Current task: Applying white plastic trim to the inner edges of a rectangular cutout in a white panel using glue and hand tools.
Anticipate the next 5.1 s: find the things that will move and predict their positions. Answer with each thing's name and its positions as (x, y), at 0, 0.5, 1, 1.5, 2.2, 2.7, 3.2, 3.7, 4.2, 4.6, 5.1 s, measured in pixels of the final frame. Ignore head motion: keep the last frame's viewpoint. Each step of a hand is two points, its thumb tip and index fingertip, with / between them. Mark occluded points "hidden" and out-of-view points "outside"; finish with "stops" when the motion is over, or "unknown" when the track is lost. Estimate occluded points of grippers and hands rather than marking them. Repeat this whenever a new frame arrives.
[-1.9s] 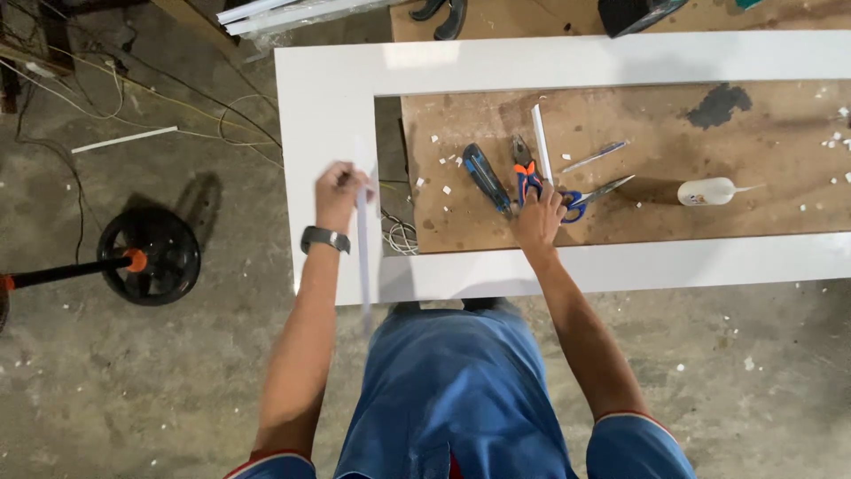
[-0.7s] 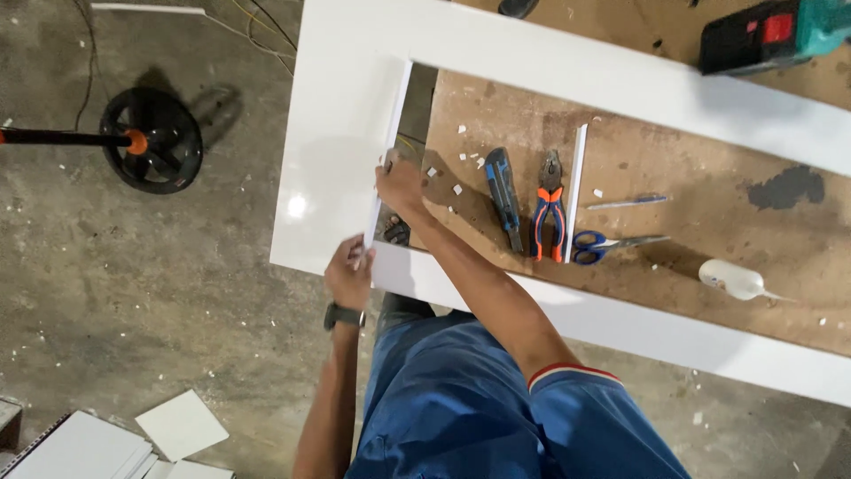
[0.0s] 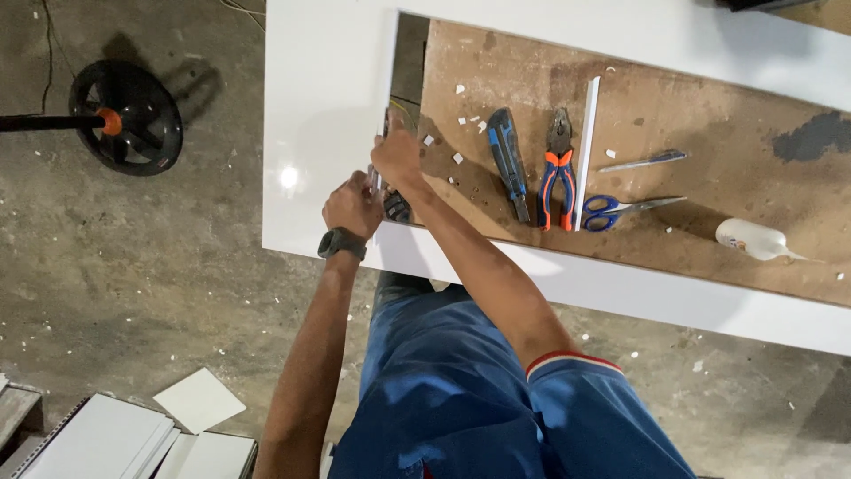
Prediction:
long white plastic trim strip: (384, 113) (379, 138) (374, 120) (377, 135) (375, 142) (375, 142) (371, 151) stops
blue and clear ballpoint pen: (644, 162) (644, 162) (644, 162) (645, 178) (456, 201) (450, 216) (409, 210) stops
right hand: (380, 139)/(395, 112) (408, 133)/(420, 109) (665, 170)/(674, 137) (637, 175)/(642, 162) (438, 207)/(437, 219) (431, 220)/(428, 219) (390, 215)/(391, 215) stops

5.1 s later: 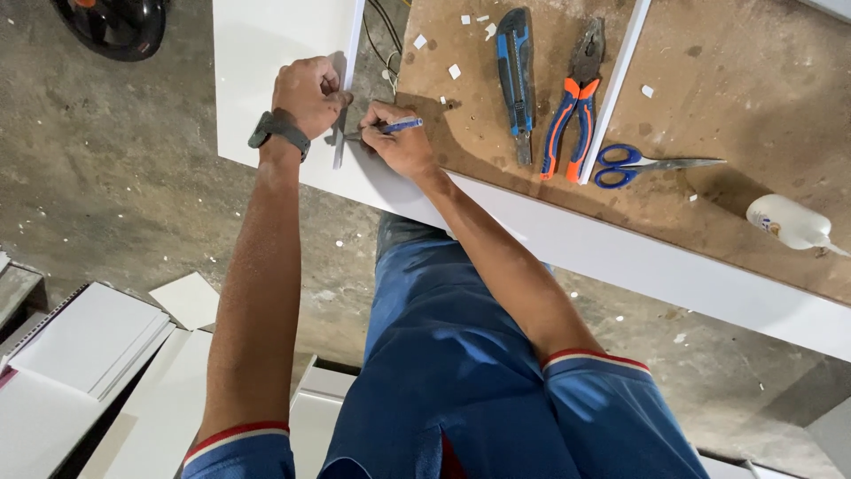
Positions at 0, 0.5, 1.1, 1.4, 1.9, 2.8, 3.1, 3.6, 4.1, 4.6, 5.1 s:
blue and clear ballpoint pen: (386, 129) (384, 129) (389, 131) (393, 131) (399, 127) outside (373, 7) (360, 6) (350, 4) stops
left hand: (347, 95)/(337, 90) (348, 96)/(337, 91) (344, 97)/(336, 93) (340, 99)/(335, 92) (347, 100)/(338, 93) (353, 105)/(339, 100) (347, 104)/(337, 101) (334, 123)/(331, 110) (341, 116)/(331, 108) (341, 110)/(332, 108) (344, 107)/(332, 104)
right hand: (364, 129)/(367, 133) (366, 128)/(368, 133) (369, 125)/(374, 132) (369, 125)/(377, 135) (378, 119)/(374, 130) (358, 9)/outside (357, 14)/outside (347, 13)/outside (347, 13)/outside stops

